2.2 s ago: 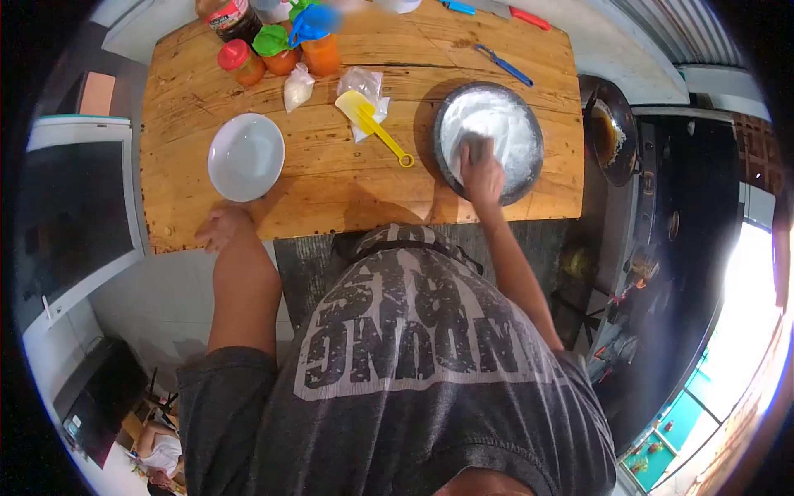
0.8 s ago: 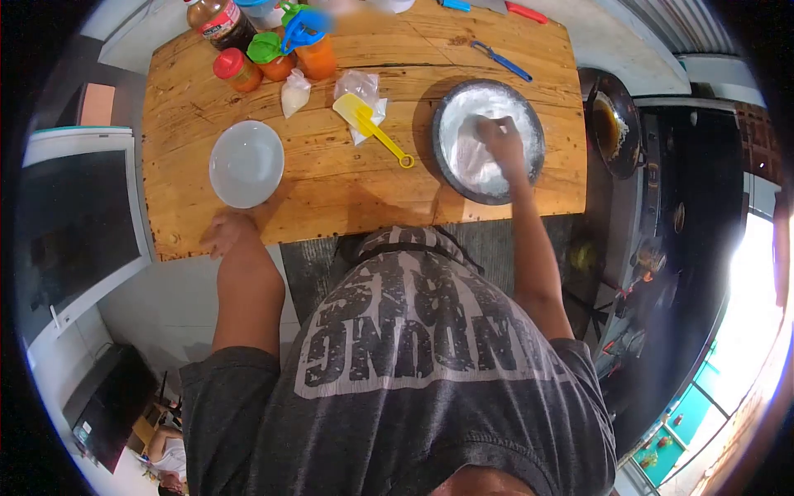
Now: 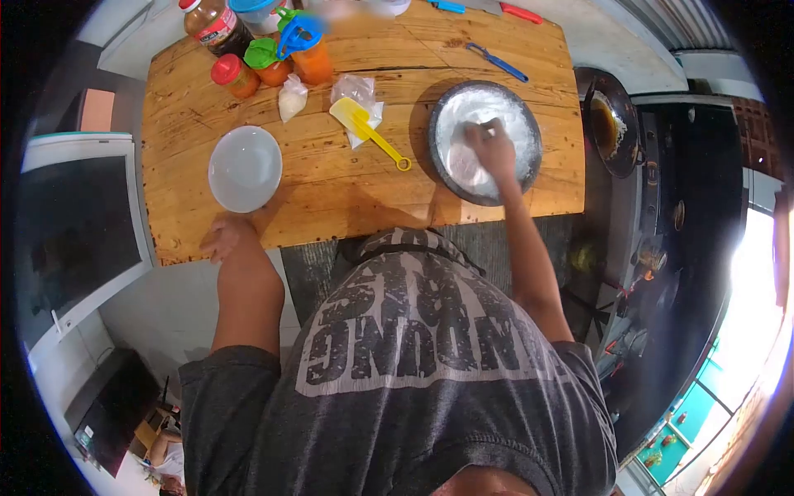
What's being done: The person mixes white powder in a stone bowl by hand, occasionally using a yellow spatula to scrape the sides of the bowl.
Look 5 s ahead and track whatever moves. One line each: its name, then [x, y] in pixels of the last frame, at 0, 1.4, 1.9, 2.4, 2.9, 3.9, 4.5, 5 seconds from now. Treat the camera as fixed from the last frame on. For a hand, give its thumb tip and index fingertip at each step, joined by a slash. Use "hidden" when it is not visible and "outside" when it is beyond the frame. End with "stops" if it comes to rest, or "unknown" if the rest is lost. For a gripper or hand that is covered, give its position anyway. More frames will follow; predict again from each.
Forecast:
grey stone pestle: [479, 131] [466, 164] [467, 155] [469, 139] [478, 129] [524, 154] [527, 156] [502, 185]
left hand: [219, 224]/[212, 244] [223, 235]/[219, 252] [221, 229]/[217, 248] [217, 222]/[211, 243] [218, 223]/[211, 240] [217, 235]/[205, 243] [385, 131]/[383, 119] [429, 108]/[419, 103]
right hand: [471, 130]/[484, 131] [458, 157]/[475, 151] [457, 155]/[475, 148] [461, 140]/[478, 138] [474, 121]/[488, 124] [526, 149]/[535, 158] [545, 151]/[533, 159] [524, 181]/[519, 181]

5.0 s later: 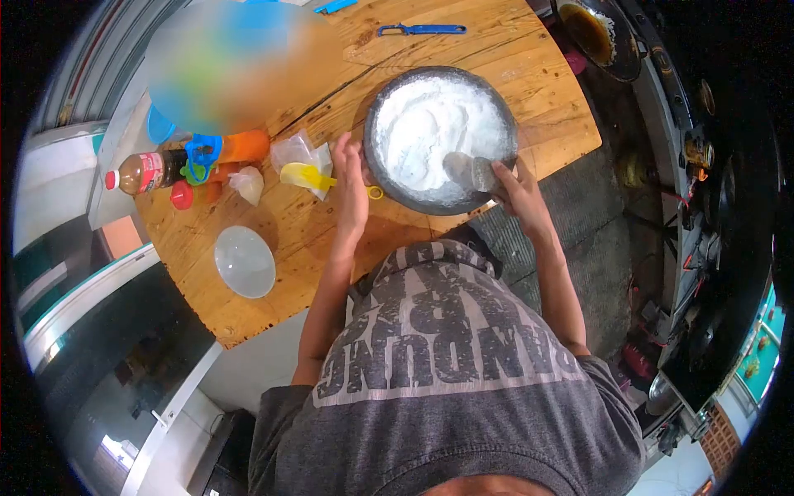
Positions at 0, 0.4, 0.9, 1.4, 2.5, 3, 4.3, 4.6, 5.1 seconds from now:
grey stone pestle: [478, 174] [484, 201] [474, 161] [430, 126] [420, 168] [411, 152] [441, 135] [422, 147] [420, 142]
left hand: [345, 147]/[347, 134] [340, 148]/[329, 130] [317, 226]/[298, 210] [271, 292]/[254, 291] [228, 319]/[232, 335] stops
right hand: [498, 161]/[498, 158] [501, 193]/[507, 184] [462, 168]/[476, 151] [416, 130]/[432, 118] [413, 169]/[430, 157] [404, 161]/[421, 146] [427, 142]/[445, 133] [415, 158]/[431, 146] [409, 155]/[423, 140]

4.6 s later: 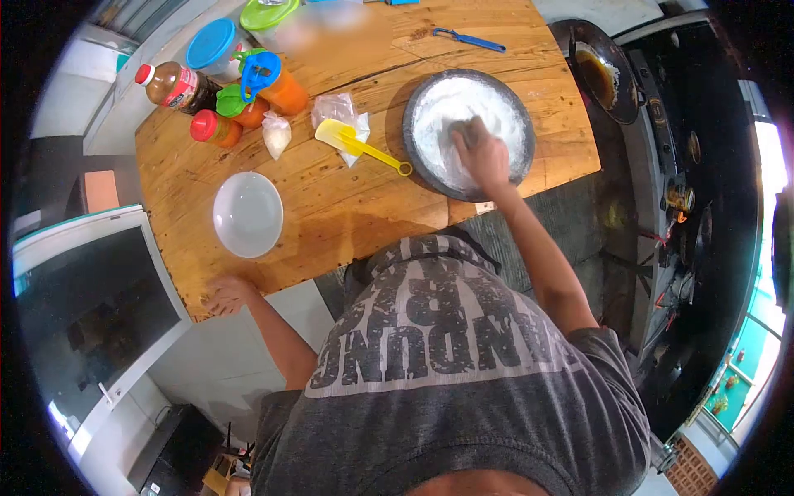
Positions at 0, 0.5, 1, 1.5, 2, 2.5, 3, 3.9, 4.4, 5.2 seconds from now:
round dark stone mortar bowl: [468, 134] [468, 134] [468, 134] [468, 134] [468, 134] [468, 134] [468, 134] [467, 133] [465, 109] [459, 97]
grey stone pestle: [463, 131] [465, 125] [444, 127] [444, 154] [440, 141] [456, 133] [515, 122] [524, 130] [513, 109] [486, 128]
left hand: [207, 286]/[205, 301] [208, 284]/[208, 303] [205, 283]/[206, 301] [205, 283]/[206, 301] [205, 284]/[205, 300] [204, 287]/[206, 306] [248, 272]/[231, 285] [432, 171]/[422, 167] [420, 132]/[407, 136] [274, 291]/[275, 313]
right hand: [456, 139]/[470, 133] [453, 134]/[467, 124] [443, 129]/[458, 121] [441, 149]/[455, 142] [432, 145]/[448, 133] [451, 131]/[465, 129] [517, 118]/[528, 120] [533, 112]/[522, 123] [524, 94]/[515, 103] [487, 135]/[482, 115]

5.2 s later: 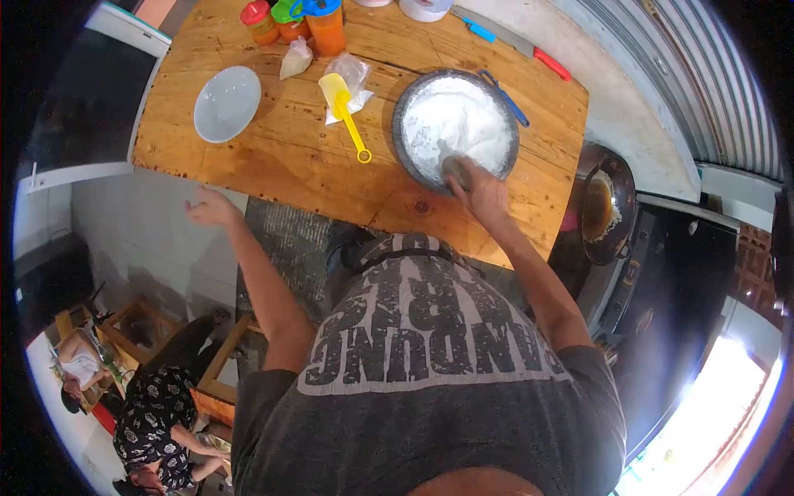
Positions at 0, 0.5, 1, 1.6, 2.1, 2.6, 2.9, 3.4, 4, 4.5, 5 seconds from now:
grey stone pestle: [455, 169] [445, 165] [447, 131] [464, 157] [447, 159] [462, 130] [450, 154] [457, 131] [433, 146] [432, 141] [451, 125]
left hand: [202, 179]/[190, 199] [208, 158]/[199, 179] [206, 162]/[201, 178] [205, 160]/[197, 180] stops
right hand: [452, 174]/[460, 157] [438, 163]/[452, 154] [439, 135]/[454, 129] [450, 149]/[463, 144] [439, 156]/[455, 151] [454, 132]/[468, 127] [448, 149]/[462, 144] [449, 130]/[465, 127] [429, 137]/[445, 134] [425, 138]/[443, 132] [440, 127]/[457, 127]

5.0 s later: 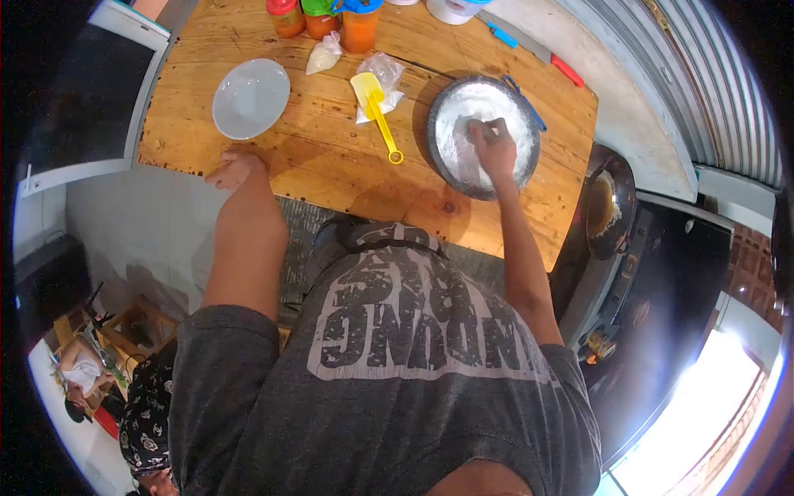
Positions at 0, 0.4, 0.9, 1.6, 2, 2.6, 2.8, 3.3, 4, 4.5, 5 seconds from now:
grey stone pestle: [481, 130] [476, 128] [469, 150] [501, 106] [484, 95] [472, 123] [502, 113] [502, 112] [479, 135] [496, 126] [498, 125]
right hand: [472, 132]/[486, 132] [468, 128]/[481, 130] [460, 138]/[475, 136] [496, 98]/[506, 103] [477, 97]/[488, 92] [465, 128]/[476, 118] [496, 114]/[505, 109] [497, 105]/[507, 109] [474, 126]/[493, 129] [488, 117]/[503, 127] [492, 115]/[505, 128]

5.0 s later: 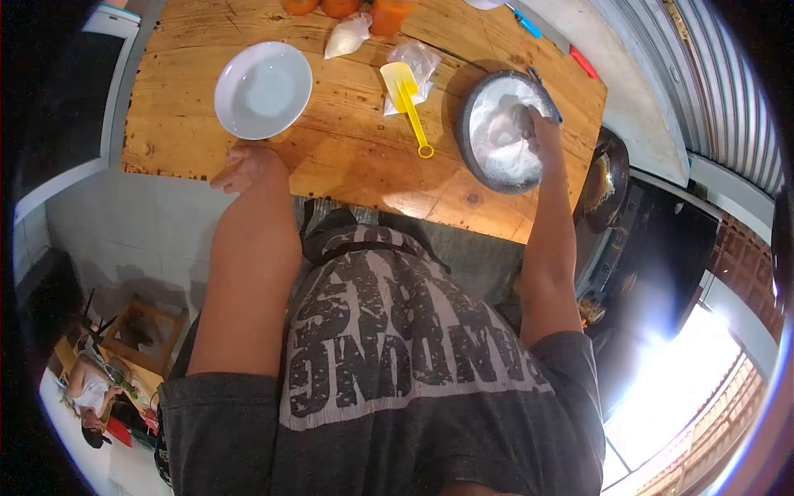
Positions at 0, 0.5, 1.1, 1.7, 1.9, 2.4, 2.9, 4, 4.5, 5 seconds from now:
grey stone pestle: [522, 119] [500, 125] [519, 113] [498, 131] [517, 111] [508, 124] [517, 117] stops
right hand: [519, 110]/[528, 122] [500, 115]/[516, 121] [510, 104]/[522, 114] [500, 122]/[512, 127] [510, 102]/[524, 112] [497, 116]/[514, 119] [511, 101]/[518, 116] stops

